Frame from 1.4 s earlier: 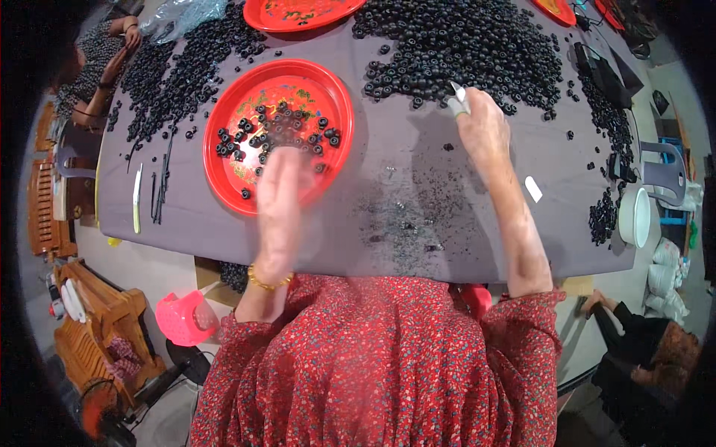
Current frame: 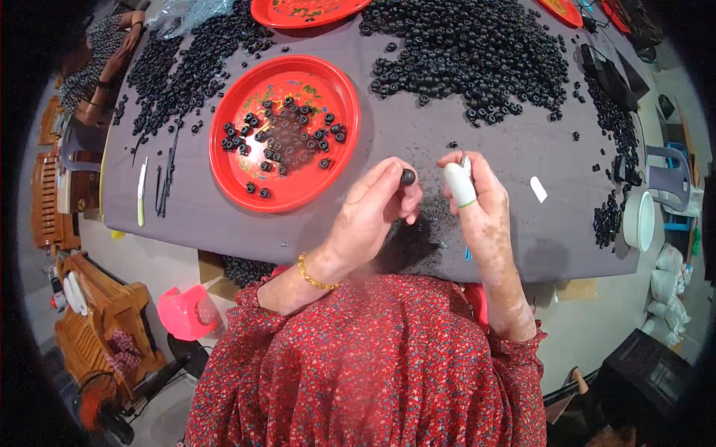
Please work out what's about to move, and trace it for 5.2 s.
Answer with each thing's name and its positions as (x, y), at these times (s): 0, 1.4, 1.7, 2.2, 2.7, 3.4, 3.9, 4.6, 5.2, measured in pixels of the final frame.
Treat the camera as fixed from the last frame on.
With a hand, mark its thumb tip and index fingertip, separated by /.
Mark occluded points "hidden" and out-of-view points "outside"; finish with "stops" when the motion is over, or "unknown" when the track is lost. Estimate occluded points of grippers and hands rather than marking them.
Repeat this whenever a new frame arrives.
small knife with blue and white handle: (464, 168) (429, 191) (428, 197) (451, 195) (458, 136) (473, 116) (439, 198) (443, 219) (447, 184)
black bead: (407, 177) (413, 187) (412, 192) (411, 194) hidden hidden hidden hidden hidden
black bead: hidden hidden hidden hidden hidden (456, 114) (412, 174) (414, 189) (411, 186)
left hand: (391, 165)/(413, 182) (393, 178)/(419, 182) (392, 176)/(417, 184) (398, 179)/(416, 198) (327, 171)/(335, 173) (342, 164)/(352, 162) (389, 169)/(416, 165) (400, 172)/(425, 182) (394, 169)/(417, 187)
right hand: (445, 176)/(444, 165) (411, 196)/(436, 189) (419, 197)/(439, 195) (429, 198)/(444, 194) (451, 139)/(463, 135) (460, 126)/(459, 114) (412, 191)/(416, 163) (414, 202)/(428, 183) (431, 186)/(441, 176)

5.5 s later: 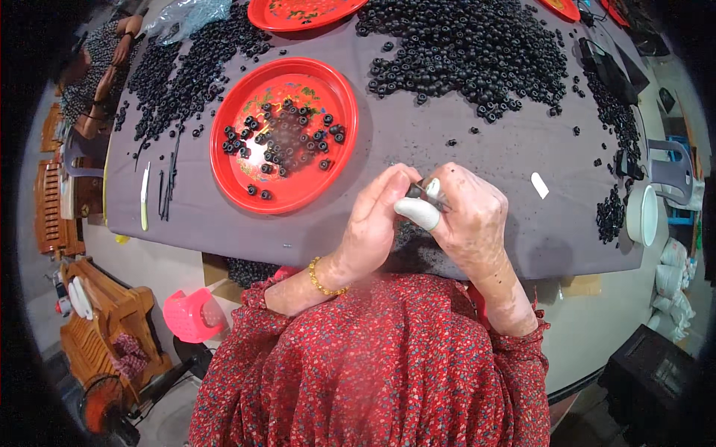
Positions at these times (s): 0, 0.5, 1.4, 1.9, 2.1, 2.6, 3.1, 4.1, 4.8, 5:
small knife with blue and white handle: (432, 190) (430, 191) (432, 209) (489, 127) (505, 112) (488, 134) (434, 182) (425, 191) (424, 197) (425, 203)
black bead: hidden hidden hidden hidden hidden (472, 131) (418, 178) (407, 188) (408, 192) (410, 196)
left hand: (389, 174)/(416, 185) (394, 176)/(416, 187) (390, 178)/(412, 202) (263, 153)/(260, 142) (257, 159)/(251, 146) (365, 171)/(368, 163) (404, 169)/(417, 183) (389, 170)/(411, 183) (391, 177)/(414, 190) (393, 178)/(415, 193)
right hand: (397, 205)/(438, 192) (398, 200)/(438, 193) (403, 222)/(439, 211) (477, 132)/(491, 130) (497, 116)/(506, 114) (476, 141)/(481, 129) (432, 189)/(426, 165) (401, 197)/(432, 190) (415, 197)/(432, 191) (413, 200)/(430, 194)

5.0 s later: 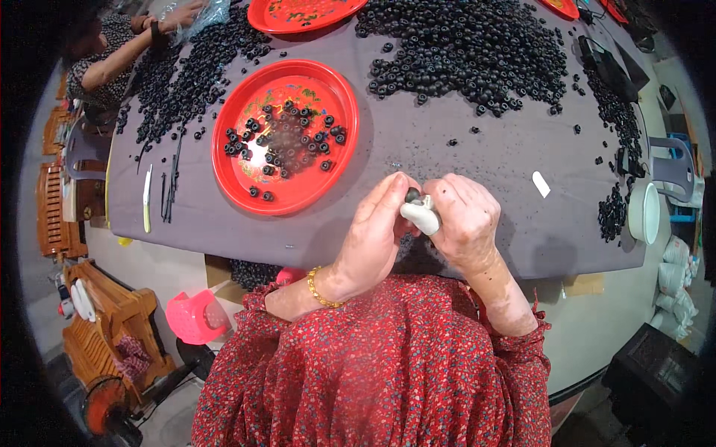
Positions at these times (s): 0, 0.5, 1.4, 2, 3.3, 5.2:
small knife with blue and white handle: (426, 202) (441, 189) (495, 109) (470, 188) (437, 184) (494, 97)
black bead: hidden hidden (481, 114) (433, 168) (419, 182) hidden
left hand: (394, 178)/(417, 192) (398, 177)/(417, 194) (303, 147)/(301, 138) (420, 171)/(429, 166) (394, 167)/(422, 178) (281, 160)/(272, 147)
right hand: (415, 199)/(431, 194) (416, 192)/(421, 187) (484, 115)/(493, 114) (438, 178)/(443, 163) (408, 193)/(442, 179) (483, 100)/(494, 94)

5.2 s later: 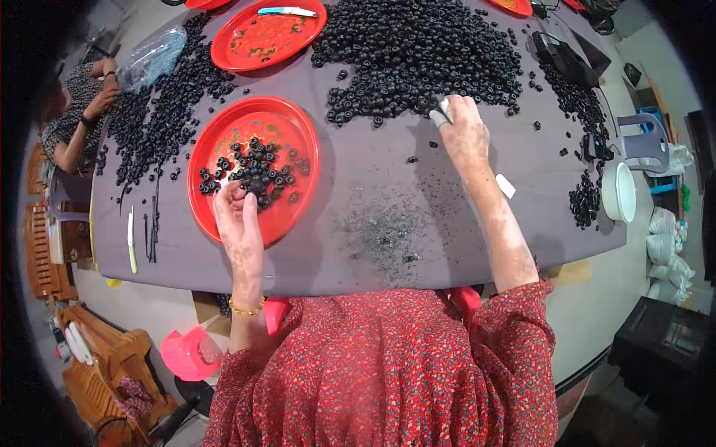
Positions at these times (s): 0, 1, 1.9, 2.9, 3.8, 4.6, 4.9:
small knife with blue and white handle: (446, 108) (411, 191) (393, 194) (391, 210) (409, 173) (456, 120) (415, 207)
black bead: hidden (367, 197) (362, 196) (368, 210) (348, 216) (211, 215) (211, 215)
black bead: hidden hidden hidden hidden hidden (442, 126) (378, 193)
left hand: (250, 198)/(241, 186) (357, 183)/(376, 201) (353, 189)/(372, 204) (352, 202)/(376, 205) (333, 209)/(346, 219) (281, 196)/(288, 189) (359, 198)/(373, 189)
right hand: (437, 113)/(446, 105) (386, 200)/(384, 183) (391, 203)/(395, 186) (377, 217)/(399, 207) (395, 175)/(413, 177) (444, 131)/(448, 123) (385, 198)/(383, 183)

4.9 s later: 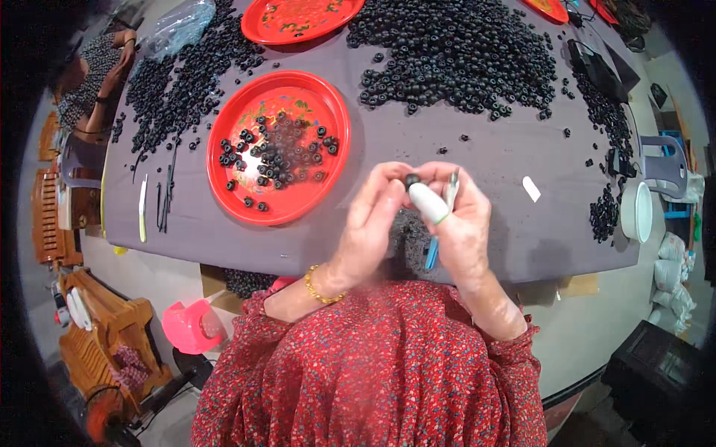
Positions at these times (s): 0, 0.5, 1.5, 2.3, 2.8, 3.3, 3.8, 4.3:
small knife with blue and white handle: (449, 199) (435, 189) (417, 197) (419, 213) (432, 196) (479, 111) (479, 104) (452, 202)
black bead: (412, 180) (392, 185) (399, 199) (401, 204) hidden hidden hidden hidden
left hand: (392, 183)/(407, 176) (375, 175)/(396, 191) (380, 187)/(403, 193) (386, 186)/(404, 208) (383, 189)/(406, 193) (303, 170)/(310, 178) (305, 169)/(309, 166) (389, 182)/(415, 178)
right hand: (419, 185)/(418, 170) (405, 199)/(423, 177) (391, 205)/(425, 195) (399, 213)/(425, 205) (403, 199)/(407, 195) (467, 114)/(476, 113) (467, 108)/(475, 102) (414, 195)/(415, 174)

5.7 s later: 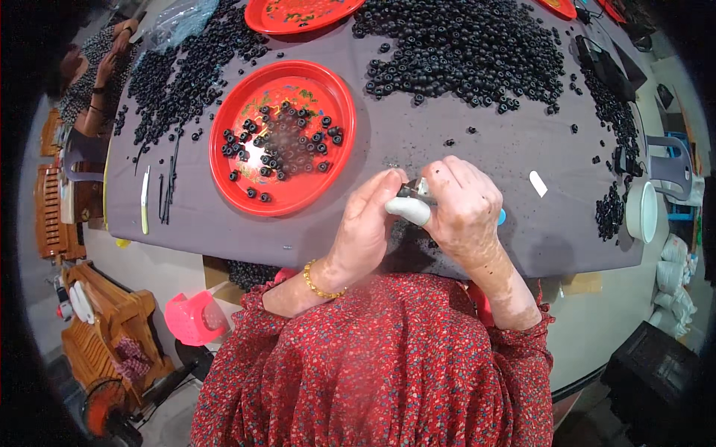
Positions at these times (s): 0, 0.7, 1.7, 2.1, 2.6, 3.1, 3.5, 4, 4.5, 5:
small knife with blue and white handle: (422, 188) (419, 209) (489, 98) (491, 113) (446, 179) (432, 173) (421, 191) (421, 191) (420, 202) (426, 212)
black bead: hidden hidden hidden (478, 104) (445, 134) (394, 181) (400, 191) (401, 195) (403, 199) (394, 189)
left hand: (386, 177)/(408, 186) (387, 185)/(407, 199) (270, 164)/(259, 148) (349, 172)/(355, 169) (404, 181)/(416, 206) (378, 169)/(397, 194) (384, 172)/(405, 197) unknown
right hand: (397, 196)/(431, 183) (405, 205)/(429, 202) (491, 104)/(494, 93) (481, 115)/(482, 104) (419, 190)/(415, 179) (427, 181)/(428, 178) (389, 206)/(424, 191) (390, 207)/(425, 191) (392, 215)/(424, 200) (400, 217)/(433, 210)

